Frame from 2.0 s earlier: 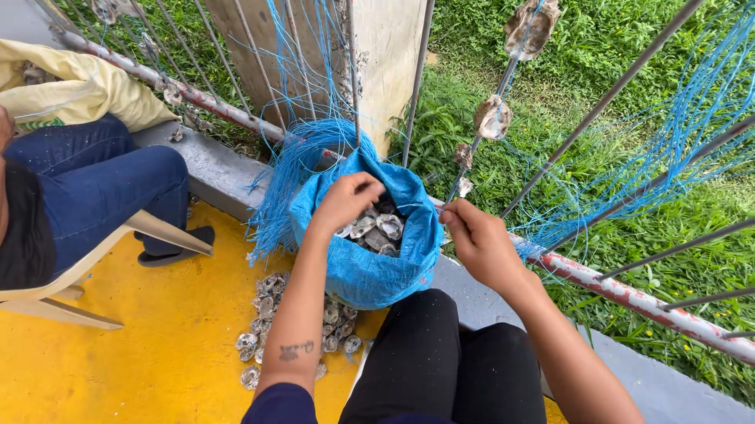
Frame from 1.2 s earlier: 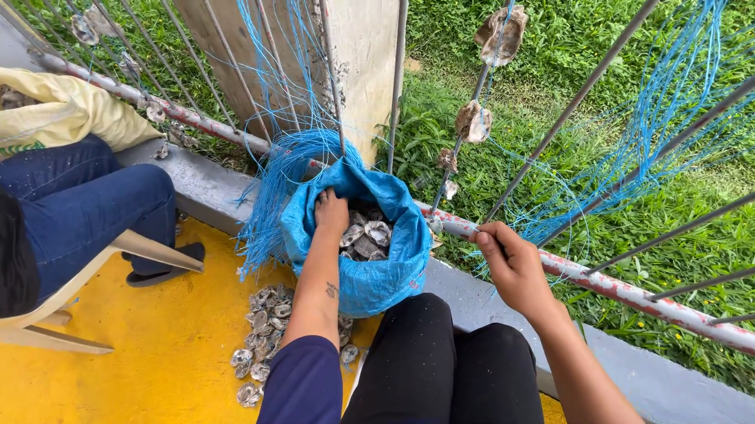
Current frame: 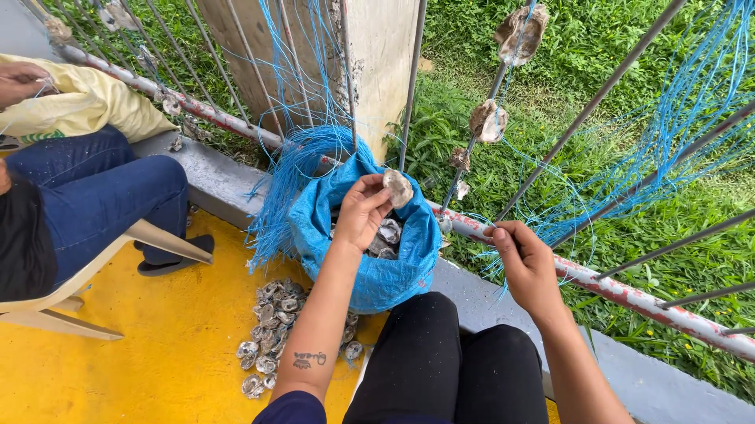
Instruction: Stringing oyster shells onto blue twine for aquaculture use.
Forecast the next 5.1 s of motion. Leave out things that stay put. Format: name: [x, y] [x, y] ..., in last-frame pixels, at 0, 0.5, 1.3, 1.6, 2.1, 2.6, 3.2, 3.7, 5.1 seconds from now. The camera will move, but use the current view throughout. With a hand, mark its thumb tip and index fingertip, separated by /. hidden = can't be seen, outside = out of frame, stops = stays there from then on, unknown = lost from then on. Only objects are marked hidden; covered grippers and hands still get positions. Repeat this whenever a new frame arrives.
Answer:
tan oyster shell: [398, 188] [411, 205] [429, 214] [430, 216] [449, 220] [456, 224] [475, 240] [481, 243] [479, 245]
blue twine strand with shells: [531, 159] [537, 160] [547, 159] [544, 159] [548, 156] [553, 158] [546, 165] [535, 165] [530, 155]
left hand: [385, 190]/[382, 179] [405, 194]/[420, 188] [427, 212]/[440, 198] [427, 214]/[440, 199] [446, 219]/[456, 202] [454, 220]/[461, 203] [474, 223]/[469, 207] [478, 227]/[470, 207] [487, 252]/[486, 241]
right hand: [497, 232]/[490, 232] [493, 232]/[487, 229] [493, 233]/[493, 224] [486, 233]/[486, 223] [495, 234]/[493, 225] [499, 236]/[499, 229] [500, 233]/[499, 224] [517, 243]/[497, 205] [563, 310]/[554, 304]

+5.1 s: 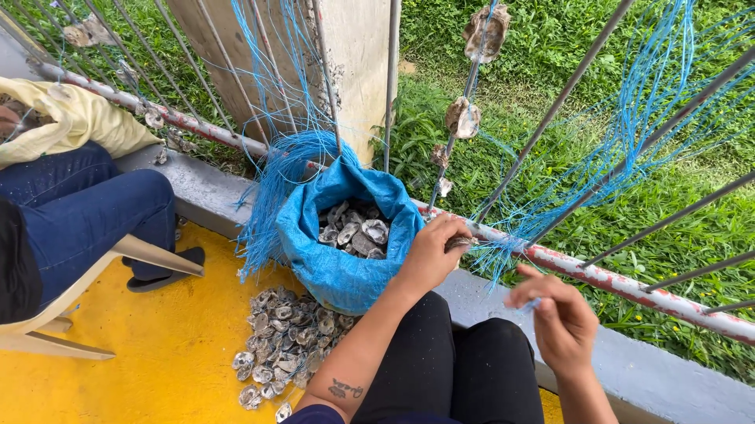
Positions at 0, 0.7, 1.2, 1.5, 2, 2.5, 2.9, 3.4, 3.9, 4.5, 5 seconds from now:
tan oyster shell: [460, 241] [453, 222] [449, 213] [449, 210] [444, 214] [445, 219] [444, 219] [444, 220] [448, 220] [448, 224] [438, 212]
blue twine strand with shells: [501, 151] [469, 243] [472, 243] [473, 243] [465, 232] [463, 228] [474, 231] [475, 226] [461, 189] [457, 190] [454, 178]
left hand: [468, 248]/[467, 237] [464, 223]/[456, 203] [459, 214]/[454, 198] [458, 214]/[453, 202] [455, 214]/[449, 209] [455, 220]/[450, 212] [454, 221]/[447, 215] [454, 220]/[447, 216] [461, 221]/[453, 214] [459, 227]/[450, 221] [447, 216]/[438, 210]
right hand: [541, 300]/[532, 295] [597, 388]/[587, 387] [618, 399]/[616, 413] [620, 397]/[614, 408] [614, 337]/[667, 331] [475, 270]/[473, 246] [555, 235]/[544, 229] [648, 215]/[633, 204] [530, 170]/[527, 162] [466, 169]/[453, 160] [476, 175]/[462, 168]

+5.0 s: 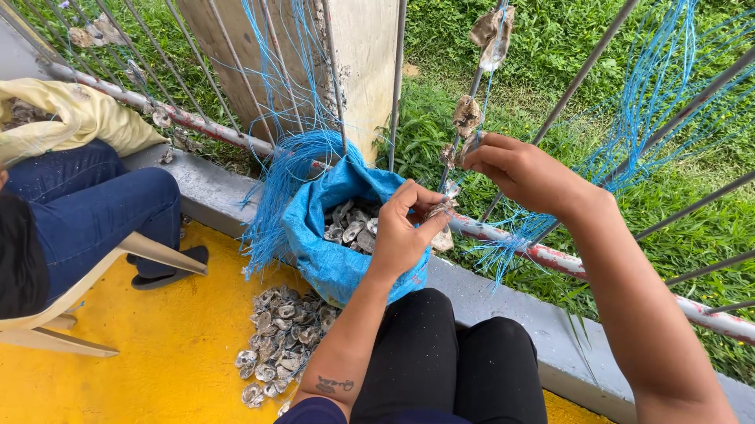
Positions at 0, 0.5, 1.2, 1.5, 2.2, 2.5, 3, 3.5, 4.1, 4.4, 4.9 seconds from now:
tan oyster shell: [441, 208] [438, 200] [434, 200] [435, 203] [447, 216] [457, 223] [456, 221] [459, 218] [474, 218] [479, 226] [467, 217]
blue twine strand with shells: [458, 174] [464, 176] [480, 186] [489, 181] [486, 198] [474, 205] [473, 256] [464, 258] [476, 258] [480, 252] [474, 248]
left hand: [450, 213]/[441, 206] [446, 207]/[437, 201] [443, 207]/[433, 203] [446, 207]/[436, 203] [457, 219]/[451, 214] [469, 225]/[460, 221] [467, 224]/[459, 219] [469, 222]/[462, 217] [483, 224]/[477, 218] [491, 232]/[483, 226] [474, 224]/[467, 205]
right hand: [480, 172]/[466, 165] [481, 194]/[473, 175] [471, 195]/[474, 171] [500, 166]/[474, 167] [574, 220]/[533, 207] [533, 291]/[505, 290] [512, 368]/[490, 361] [499, 385]/[478, 396] [492, 389]/[484, 405] [474, 398]/[478, 411] [504, 360]/[492, 366]

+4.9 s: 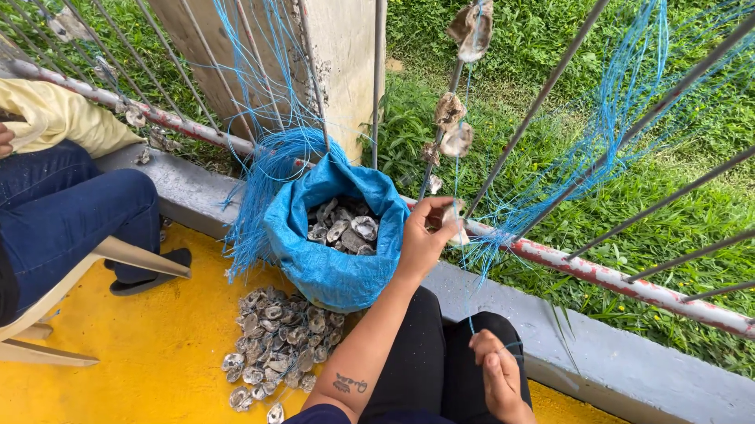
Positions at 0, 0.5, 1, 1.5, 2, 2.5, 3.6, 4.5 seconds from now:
tan oyster shell: [453, 217] [411, 168] stops
white oyster shell: hidden hidden hidden hidden hidden hidden [368, 175] [416, 197]
blue twine strand with shells: [461, 247] [466, 213] [440, 225] [444, 219] [443, 218] [451, 213] [448, 213] [431, 177]
left hand: [460, 224]/[453, 205] [489, 295]/[485, 270] [449, 250]/[454, 257] [456, 255]/[457, 259] [349, 207]/[347, 205] [340, 234]/[339, 224] [354, 183]/[358, 180] [405, 216]/[411, 204]
right hand: [492, 357]/[480, 364] [476, 288]/[467, 278] [472, 280]/[473, 269] [462, 277]/[461, 266] [474, 278]/[474, 277] [476, 280]/[475, 280] [470, 272]/[468, 272] [462, 233]/[464, 226]

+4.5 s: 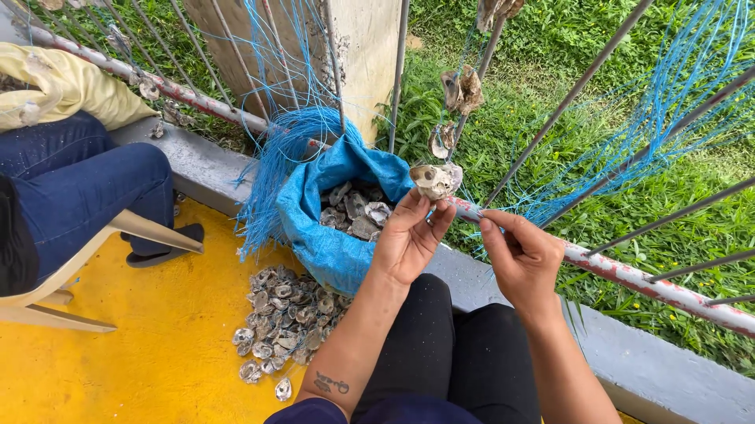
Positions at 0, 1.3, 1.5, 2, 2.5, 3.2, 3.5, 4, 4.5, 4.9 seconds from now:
white oyster shell: [436, 180] [453, 196] [454, 197] [461, 212] [472, 226] [481, 242] [478, 247] [470, 249] [454, 254] [461, 279]
blue twine strand with shells: [454, 159] [445, 166] [447, 166] [451, 177] [438, 175] [438, 179] [441, 185] [440, 185] [447, 194] [438, 199]
left hand: [423, 199]/[430, 187] [437, 209]/[442, 198] [438, 210]/[441, 199] [442, 220]/[442, 208] [449, 232]/[449, 224] [456, 243]/[459, 234] [458, 245]/[462, 238] [455, 246]/[459, 239] [479, 272]/[475, 234] [475, 268]/[464, 250]
right hand: [484, 221]/[487, 213] [492, 213]/[492, 212] [494, 213]/[494, 211] [493, 214]/[494, 215] [500, 224]/[495, 220] [525, 229]/[492, 212] [488, 238]/[482, 233] [480, 239]/[477, 240] [469, 245]/[469, 244] [462, 264]/[463, 258]

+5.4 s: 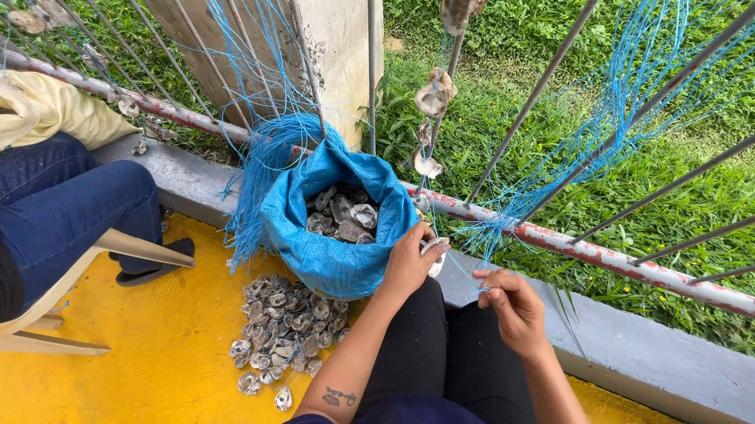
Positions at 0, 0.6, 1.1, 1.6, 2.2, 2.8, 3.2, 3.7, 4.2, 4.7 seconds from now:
tan oyster shell: [423, 161] [423, 161] [423, 161] [423, 161] [423, 161] [423, 161] [423, 161] [423, 161] [420, 200] [435, 196]
white oyster shell: [435, 252] [433, 252] [430, 254] [430, 255] [431, 262] [425, 264] [426, 262] [414, 245] [411, 232] [400, 217]
blue twine strand with shells: [432, 218] [436, 226] [439, 228] [437, 229] [440, 231] [434, 230] [438, 227] [431, 211] [422, 209] [424, 206]
left hand: [449, 246]/[433, 241] [445, 246]/[432, 229] [443, 248]/[431, 243] [440, 249]/[427, 246] [444, 257]/[433, 254] [437, 260]/[426, 256] [439, 259]/[425, 256] [427, 245]/[414, 242] [425, 231]/[410, 229] [417, 213]/[405, 214]
right hand: [491, 292]/[485, 291] [504, 336]/[498, 337] [520, 335]/[514, 333] [547, 317]/[544, 312] [548, 275]/[547, 270] [511, 253]/[508, 249] [515, 243]/[510, 239] [453, 194]/[452, 187] [434, 193]/[427, 186] [434, 214]/[427, 201]

